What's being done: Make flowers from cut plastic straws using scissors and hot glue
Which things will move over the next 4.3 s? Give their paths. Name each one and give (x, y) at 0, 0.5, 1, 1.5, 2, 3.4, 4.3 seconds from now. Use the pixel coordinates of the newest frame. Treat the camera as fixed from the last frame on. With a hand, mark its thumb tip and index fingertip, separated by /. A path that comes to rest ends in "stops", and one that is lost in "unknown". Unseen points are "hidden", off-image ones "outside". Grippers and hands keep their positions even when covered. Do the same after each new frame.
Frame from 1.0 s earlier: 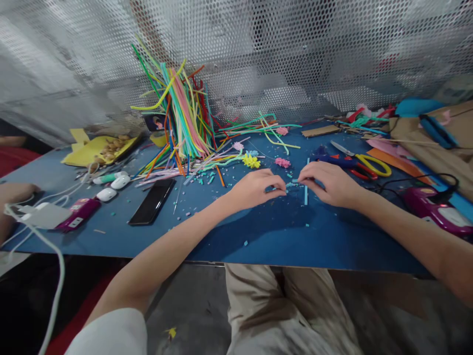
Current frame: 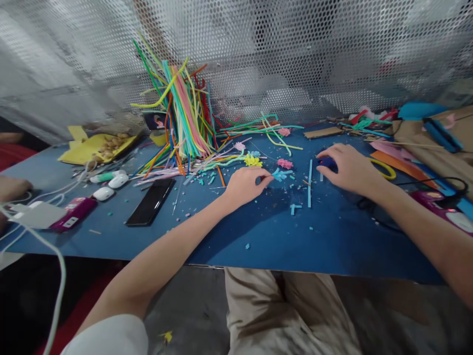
dark blue hot glue gun: (330, 163) (334, 165) (335, 165) (339, 164) (330, 164) (322, 172) (339, 145)
short light blue straw piece: (293, 209) (293, 209) (292, 210) (284, 189) (285, 182) (287, 182) (280, 176)
left hand: (272, 178)/(270, 181) (273, 182)/(270, 176) (293, 209)/(294, 207) (282, 180)/(280, 182) (285, 185)/(282, 189) (285, 186)/(283, 192) (280, 178)/(278, 181)
right hand: (321, 168)/(320, 159) (336, 168)/(344, 158) unknown

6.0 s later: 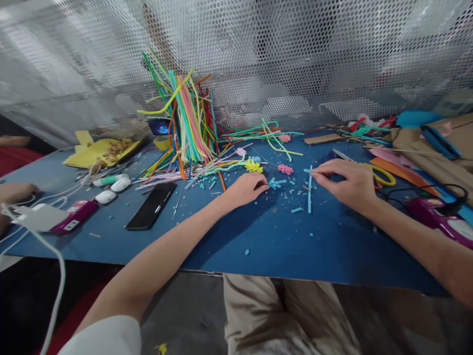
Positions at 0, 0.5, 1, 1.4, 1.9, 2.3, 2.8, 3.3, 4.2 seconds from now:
light blue branched flower sprig: (276, 183) (286, 180) (288, 183) (289, 185) (292, 186) (290, 187) (292, 187) (295, 188) (295, 185)
short light blue straw piece: (308, 172) (309, 170) (299, 180) (301, 179) (299, 180) (297, 181) hidden hidden hidden
left hand: (269, 187)/(267, 189) (275, 183)/(278, 181) (277, 186)/(279, 183) (278, 188)/(280, 186) (282, 191)/(285, 184) (280, 191)/(283, 185) (278, 191)/(285, 183) (276, 193)/(288, 186) (276, 193)/(287, 187)
right hand: (316, 177)/(314, 176) (316, 175)/(315, 173) (309, 184)/(308, 183) (310, 182)/(309, 180) (308, 184)/(307, 182) (308, 184)/(305, 182) (306, 189)/(308, 190) (306, 192)/(311, 196) (308, 191)/(317, 198)

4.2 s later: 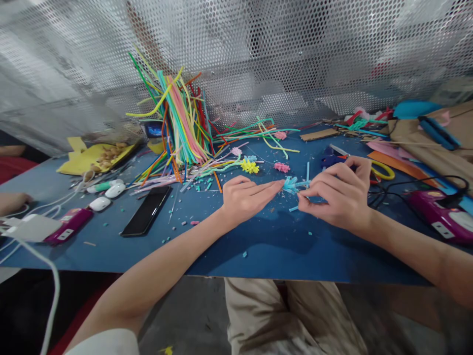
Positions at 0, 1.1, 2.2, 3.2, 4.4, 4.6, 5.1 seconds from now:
light blue branched flower sprig: (291, 184) (291, 184) (286, 185) (289, 193) stops
right hand: (304, 189)/(313, 197) (302, 191)/(309, 195) (302, 187)/(303, 188) (302, 186)/(301, 186) (300, 191)/(294, 187) (299, 192)/(296, 189) (303, 190)/(299, 193)

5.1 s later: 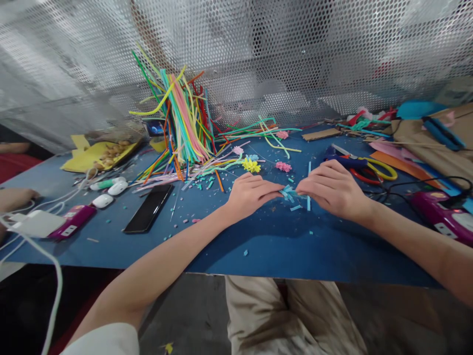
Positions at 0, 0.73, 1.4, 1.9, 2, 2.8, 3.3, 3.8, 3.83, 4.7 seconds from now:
right hand: (305, 189)/(301, 192) (305, 192)/(302, 194) (302, 193)/(300, 195) (302, 191)/(297, 194) (301, 191)/(299, 193) (301, 192)/(300, 193) (300, 193)/(300, 193) (304, 191)/(307, 188) (302, 194)/(306, 188) (312, 179)/(313, 180)

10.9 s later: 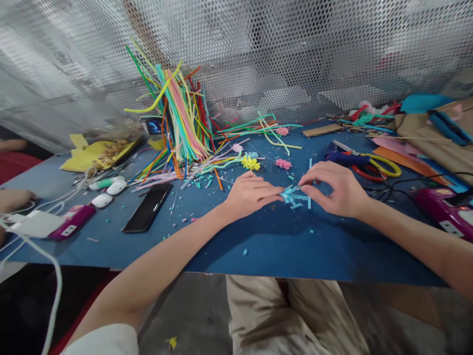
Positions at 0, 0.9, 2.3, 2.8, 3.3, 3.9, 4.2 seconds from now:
red and yellow handled scissors: (363, 156) (363, 156) (383, 131) (322, 159) (302, 184) (303, 187) (303, 188)
light blue branched flower sprig: (292, 195) (293, 201) (287, 183) (277, 175) (277, 177) (280, 180) (279, 181)
left hand: (283, 200)/(283, 192) (281, 201)/(286, 194) (277, 187)/(278, 180) (266, 181)/(267, 174) (268, 183)/(269, 176) (270, 185)/(271, 177) (270, 186)/(272, 178)
right hand: (303, 191)/(302, 188) (302, 195)/(300, 196) (376, 144)/(392, 143) (322, 176)/(319, 176) (303, 206)/(308, 196) (302, 209)/(310, 198) (301, 211)/(312, 200)

